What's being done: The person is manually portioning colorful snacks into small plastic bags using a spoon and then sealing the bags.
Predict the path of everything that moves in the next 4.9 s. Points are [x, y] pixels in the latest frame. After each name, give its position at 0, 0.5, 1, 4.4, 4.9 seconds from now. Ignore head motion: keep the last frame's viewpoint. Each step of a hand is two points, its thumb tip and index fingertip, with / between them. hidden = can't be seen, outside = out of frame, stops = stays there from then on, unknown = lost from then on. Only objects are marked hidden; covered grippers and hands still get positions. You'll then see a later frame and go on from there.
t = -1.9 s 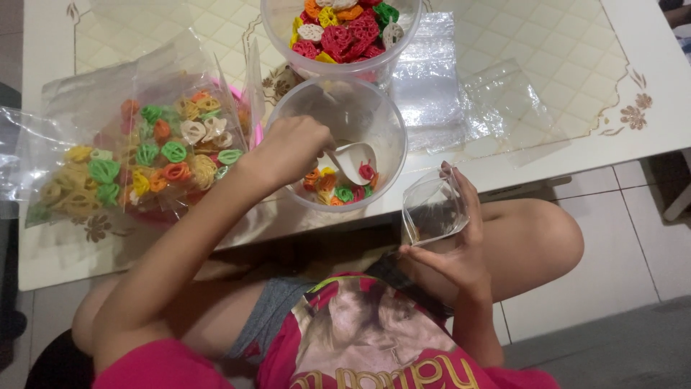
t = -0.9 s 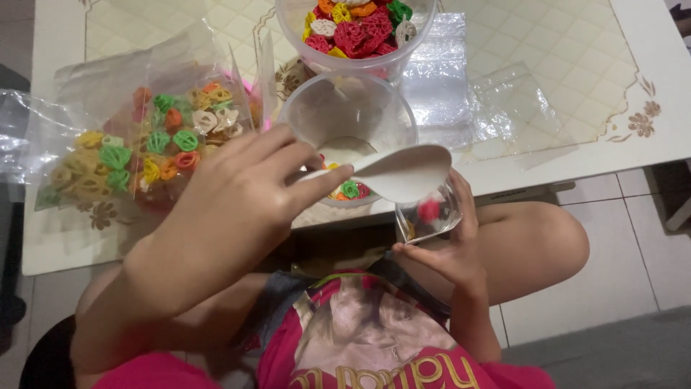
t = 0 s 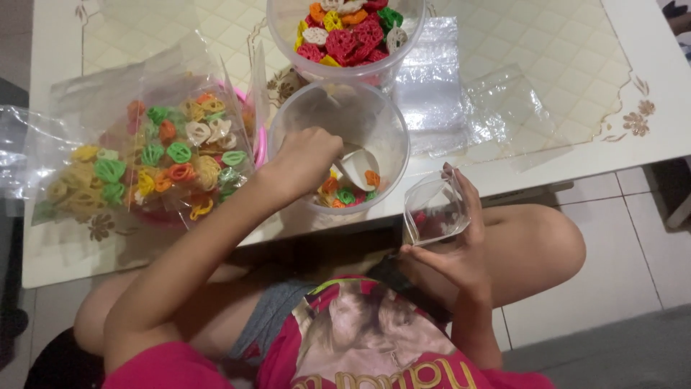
white plastic spoon: [354, 168] [354, 155] [381, 161] [340, 166] [340, 166]
small clear zip bag: [435, 212] [432, 214] [427, 218] [420, 272] [421, 272]
orange lattice cracker: [371, 178] [390, 160] [416, 244] hidden hidden
left hand: [321, 166]/[330, 163] [291, 165]/[312, 153] [291, 182]/[332, 162] [418, 305]/[415, 218] [418, 304]/[417, 217]
right hand: [396, 247]/[455, 171] [395, 253]/[451, 174] [394, 259]/[444, 180] unknown

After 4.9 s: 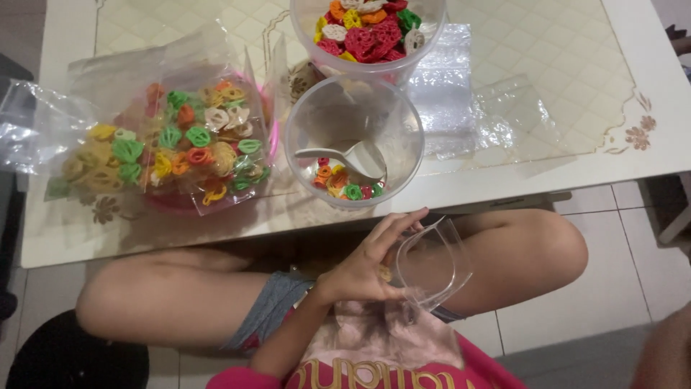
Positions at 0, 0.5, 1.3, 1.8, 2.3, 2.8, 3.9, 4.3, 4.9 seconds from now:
white plastic spoon: [353, 158] [353, 158] [353, 158] [353, 158] [362, 167] [358, 177] [408, 125] [354, 152] [353, 154]
small clear zip bag: [429, 266] [429, 265] [427, 271] [456, 254] [449, 230] [445, 226] [437, 222] stops
green lattice cracker: hidden hidden hidden hidden [369, 198] [367, 198] [424, 233] [431, 233] [432, 234]
left hand: [424, 297]/[427, 212] [423, 296]/[429, 210] [421, 308]/[419, 210] [385, 206]/[381, 155] [340, 144]/[338, 146] [348, 146]/[344, 146] [378, 107]/[371, 103] [338, 119]/[330, 117] [339, 122]/[335, 123]

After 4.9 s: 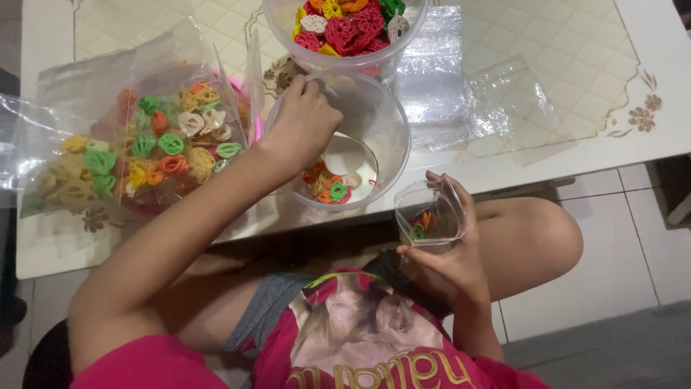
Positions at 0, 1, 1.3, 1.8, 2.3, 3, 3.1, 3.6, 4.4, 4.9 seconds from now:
white plastic spoon: [340, 151] [349, 164] [342, 151] [378, 171] [334, 146] [349, 167] [351, 166] [345, 155] [346, 143] [350, 172]
small clear zip bag: [429, 216] [419, 217] [414, 217] [410, 222] [413, 217] [413, 220] [413, 220] [408, 223] [431, 217] [432, 219]
green lattice cracker: [417, 231] [411, 232] [407, 233] [402, 237] [407, 227] hidden hidden hidden hidden hidden
cream lattice cracker: [352, 179] [367, 186] [367, 178] [405, 219] [404, 236] [405, 241] [405, 241] [402, 244] hidden hidden
orange lattice cracker: hidden hidden hidden hidden hidden [363, 189] [366, 187] [374, 178] hidden hidden
red lattice cracker: hidden hidden hidden hidden hidden hidden hidden hidden [354, 181] [358, 200]
left hand: [323, 120]/[319, 121] [321, 139]/[319, 140] [288, 134]/[296, 121] [324, 157]/[333, 136] [311, 124]/[308, 122] [331, 147]/[331, 146] [330, 144]/[331, 142] [295, 137]/[301, 123] [315, 118]/[314, 123] [332, 146]/[332, 143]
right hand: [396, 253]/[443, 176] [386, 251]/[432, 174] [387, 255]/[426, 177] [384, 255]/[420, 182] [383, 254]/[424, 176] [381, 255]/[422, 176] [381, 256]/[422, 176] [383, 263]/[418, 182] [399, 260]/[444, 177] [393, 259]/[445, 175]

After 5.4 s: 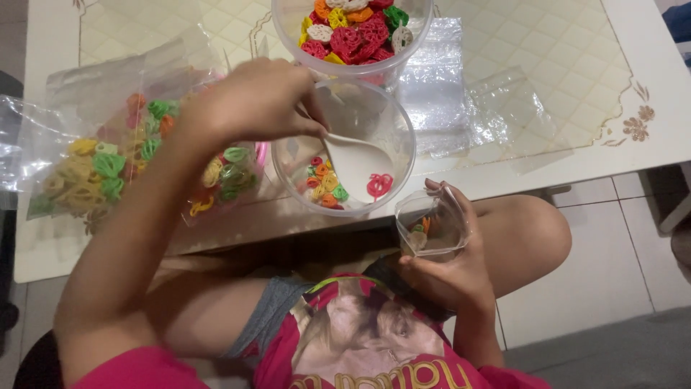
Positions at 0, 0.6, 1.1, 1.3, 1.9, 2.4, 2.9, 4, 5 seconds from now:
white plastic spoon: [353, 161] [398, 148] [340, 165] [353, 168] [333, 187] stops
small clear zip bag: [430, 225] [424, 224] [453, 255] [462, 249] [485, 247] [423, 177] [388, 162] [384, 178] [358, 182]
red lattice cracker: [379, 185] [412, 229] [405, 271] [408, 274] [418, 277] [418, 223] hidden hidden hidden
left hand: [315, 134]/[319, 128] [354, 131]/[355, 117] [322, 136]/[319, 134] [329, 141]/[323, 141] [396, 315]/[423, 242] [418, 260]/[408, 206] [398, 254]/[388, 218] [371, 252]/[369, 221] [367, 253]/[356, 245]
right hand: [399, 265]/[441, 185] [397, 268]/[437, 187] [516, 288]/[486, 170] [536, 290]/[490, 160] [592, 268]/[529, 128] [405, 254]/[410, 217] [389, 248]/[406, 245] [384, 253]/[395, 237] [371, 267]/[377, 250]

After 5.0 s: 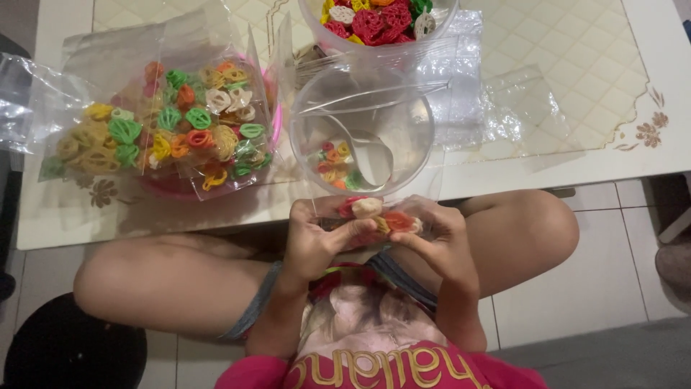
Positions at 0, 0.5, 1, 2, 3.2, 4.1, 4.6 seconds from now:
white plastic spoon: [362, 149] [362, 149] [362, 149] [362, 149] [362, 149] [370, 154] [351, 138]
small clear zip bag: [376, 151] [375, 154] [377, 155] [387, 146] [456, 221] [480, 231] [473, 207]
left hand: [383, 222]/[371, 214] [376, 224]/[371, 206] [382, 234]/[379, 196] [376, 223]/[370, 198] [382, 247]/[393, 241] [354, 148]/[356, 132] [328, 109]/[324, 114]
right hand: [384, 238]/[390, 223] [382, 237]/[393, 226] [381, 241]/[389, 222] [390, 225]/[402, 209] [505, 306]/[436, 173] [515, 268]/[499, 169] [444, 248]/[486, 156]

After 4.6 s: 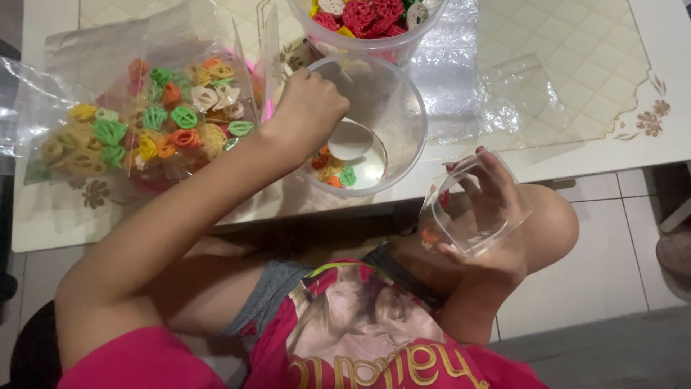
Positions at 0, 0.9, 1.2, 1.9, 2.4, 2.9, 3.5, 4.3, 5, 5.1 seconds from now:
white plastic spoon: [348, 138] [364, 151] [365, 124] [372, 106] [367, 158] [354, 157] stops
small clear zip bag: [471, 207] [461, 190] [449, 193] [467, 202] [506, 234] [482, 209] [388, 146] [390, 155] [403, 154] [405, 152]
green lattice cracker: [348, 175] [386, 177] [399, 156] [429, 225] [440, 258] [426, 275] [398, 206] [414, 203] [414, 212] [417, 212]
left hand: [325, 109]/[320, 114] [321, 128]/[326, 122] [301, 100]/[308, 86] [319, 84]/[319, 88] [337, 147]/[336, 143] [388, 282]/[404, 242] [390, 241]/[379, 208] [379, 235]/[375, 232] [381, 243]/[374, 199] [376, 239]/[370, 208]
right hand: [442, 249]/[484, 156] [424, 231]/[472, 147] [415, 233]/[458, 146] [433, 243]/[476, 148] [542, 287]/[550, 159] [552, 272]/[511, 132] [390, 230]/[397, 213] [385, 232]/[397, 228] [391, 213]/[392, 211] [394, 214]/[393, 205]

